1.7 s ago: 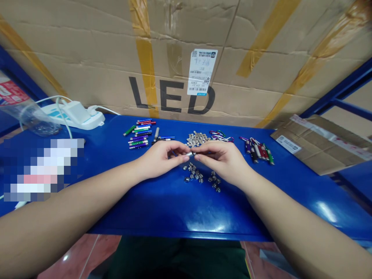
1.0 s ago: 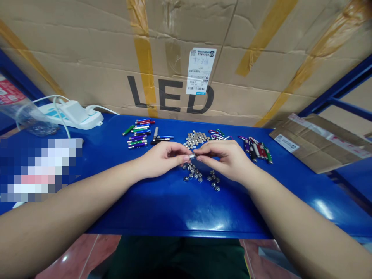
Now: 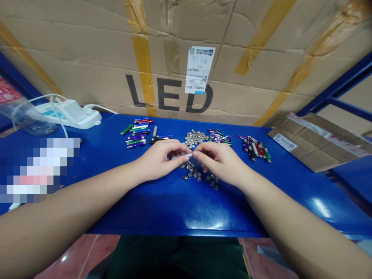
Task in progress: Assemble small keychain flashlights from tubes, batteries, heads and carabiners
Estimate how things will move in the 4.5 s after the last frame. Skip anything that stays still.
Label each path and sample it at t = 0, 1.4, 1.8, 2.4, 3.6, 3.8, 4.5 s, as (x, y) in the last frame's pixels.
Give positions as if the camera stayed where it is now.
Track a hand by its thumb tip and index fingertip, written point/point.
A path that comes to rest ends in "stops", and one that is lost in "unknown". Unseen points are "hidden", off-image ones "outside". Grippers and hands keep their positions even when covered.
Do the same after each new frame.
right hand: (192, 154)/(195, 161) (188, 147)/(199, 161) (188, 147)/(197, 159) (191, 155)/(198, 164) (192, 157)/(200, 167) (191, 154)/(200, 168) (194, 158)/(197, 167)

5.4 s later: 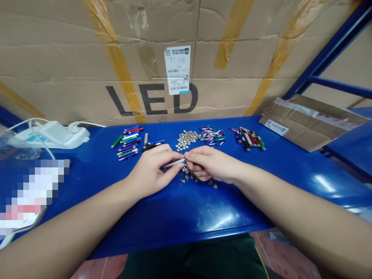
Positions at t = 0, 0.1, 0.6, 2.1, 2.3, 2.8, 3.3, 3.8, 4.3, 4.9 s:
silver flashlight tube: (174, 163) (174, 163) (175, 163) (180, 162) (181, 164) (182, 160) (181, 160) (179, 161) (173, 147) (176, 162)
silver flashlight end cap: (185, 160) (185, 160) (186, 161) (186, 161) (185, 164) (186, 160) (185, 160) (184, 161) (187, 149) (181, 163)
left hand: (181, 163)/(184, 160) (181, 164)/(184, 161) (182, 164)/(185, 159) (184, 162)/(185, 166) (185, 162)/(186, 170) (182, 165)/(185, 160) (181, 160)/(183, 162) (181, 164)/(183, 161) (179, 156)/(176, 140) (179, 165)/(180, 165)
right hand: (180, 153)/(190, 167) (181, 155)/(189, 167) (180, 157)/(192, 168) (186, 163)/(195, 170) (186, 167)/(194, 173) (181, 158)/(191, 167) (184, 162)/(192, 171) (182, 159)/(195, 171) (186, 149)/(196, 160) (182, 162)/(191, 174)

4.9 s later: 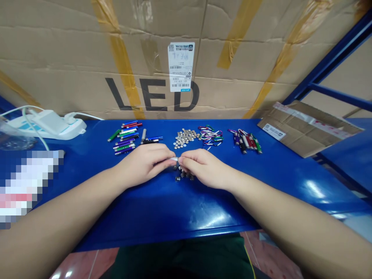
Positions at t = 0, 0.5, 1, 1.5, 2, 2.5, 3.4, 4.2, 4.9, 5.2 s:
silver flashlight tube: (173, 160) (168, 146) (168, 148) (168, 152) (172, 155) (170, 153) (172, 155) (164, 151) (237, 136) (228, 139)
silver flashlight end cap: (178, 160) (172, 146) (172, 148) (175, 150) (176, 152) (175, 149) (176, 150) (174, 147) (237, 128) (232, 135)
silver carabiner clip: hidden hidden (211, 135) (197, 134) (186, 146) (184, 149) (177, 145) (182, 142) (237, 119) (232, 130)
left hand: (176, 162)/(176, 163) (170, 150)/(172, 147) (171, 152)/(171, 150) (175, 154)/(174, 150) (179, 157)/(179, 145) (178, 155)/(176, 150) (181, 158)/(178, 147) (175, 150)/(176, 145) (172, 155)/(177, 151) (172, 156)/(177, 153)
right hand: (178, 159)/(187, 172) (213, 135)/(211, 138) (213, 135)/(209, 136) (198, 138)/(201, 138) (181, 150)/(183, 145) (183, 152)/(179, 148) (177, 147)/(179, 144) (185, 139)/(187, 136) (233, 118)/(237, 112) (233, 125)/(234, 121)

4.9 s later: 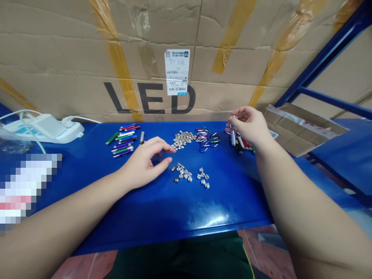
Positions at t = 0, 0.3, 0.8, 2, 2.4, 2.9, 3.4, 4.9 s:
silver flashlight tube: (233, 137) (225, 140) hidden hidden (230, 141) stops
silver flashlight end cap: (232, 129) (229, 136) hidden hidden hidden hidden hidden hidden
silver carabiner clip: (232, 122) (229, 131) (224, 133) (227, 134) stops
blue-purple flashlight tube: (153, 141) (153, 141) (153, 141) (164, 147) (162, 147) (163, 151) (169, 154) (170, 155)
silver button battery: hidden hidden hidden hidden hidden (185, 154) (178, 150) (177, 151)
left hand: (171, 157)/(175, 153) (171, 158)/(175, 155) (146, 141)/(148, 138) (168, 153)/(168, 146) (167, 154)/(167, 148) (167, 153)/(161, 146) (172, 159)/(176, 150) (173, 159)/(177, 152)
right hand: (229, 120)/(233, 115) (229, 127)/(230, 123) (230, 141)/(228, 137) (197, 146)/(195, 144) (185, 152)/(178, 151) (189, 155)/(185, 157) (182, 151)/(181, 151) (182, 154)/(180, 161)

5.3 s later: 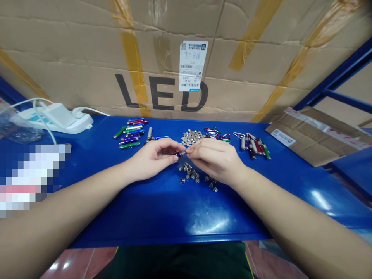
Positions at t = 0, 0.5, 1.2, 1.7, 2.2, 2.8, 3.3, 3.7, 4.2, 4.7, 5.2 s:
blue-purple flashlight tube: (177, 153) (170, 149) (169, 149) (169, 150) (171, 149) (172, 151) (169, 149) stops
silver button battery: hidden hidden hidden (189, 152) (189, 147) (179, 151) hidden hidden hidden hidden hidden
silver button battery: hidden hidden hidden hidden hidden hidden (195, 154) (195, 153) (202, 154) stops
left hand: (180, 158)/(185, 151) (178, 154)/(177, 147) (175, 155)/(176, 146) (175, 155)/(177, 152) (176, 155)/(179, 149) (178, 155)/(181, 151) (177, 152)/(179, 150) stops
right hand: (191, 157)/(188, 163) (195, 146)/(191, 145) (193, 153)/(190, 151) (190, 153)/(190, 153) (190, 149)/(190, 150) (184, 153)/(180, 155) (199, 153)/(196, 155) (199, 155)/(195, 156) (205, 157)/(201, 156) (206, 157)/(203, 159) (205, 157)/(204, 158)

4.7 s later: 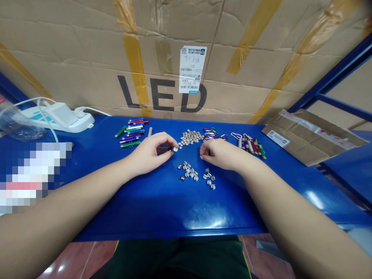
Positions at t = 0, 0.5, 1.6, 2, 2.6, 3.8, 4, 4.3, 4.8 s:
silver button battery: (201, 156) (201, 155) (205, 156) (221, 170) (243, 229) (177, 144) (176, 149) (176, 151) (177, 152)
right hand: (204, 156)/(202, 158) (204, 157)/(202, 158) (211, 159)/(203, 155) (230, 181)/(220, 175) (250, 235)/(245, 235) (179, 145)/(179, 146) (179, 150)/(178, 150) (176, 152)/(178, 151) (186, 137)/(194, 146)

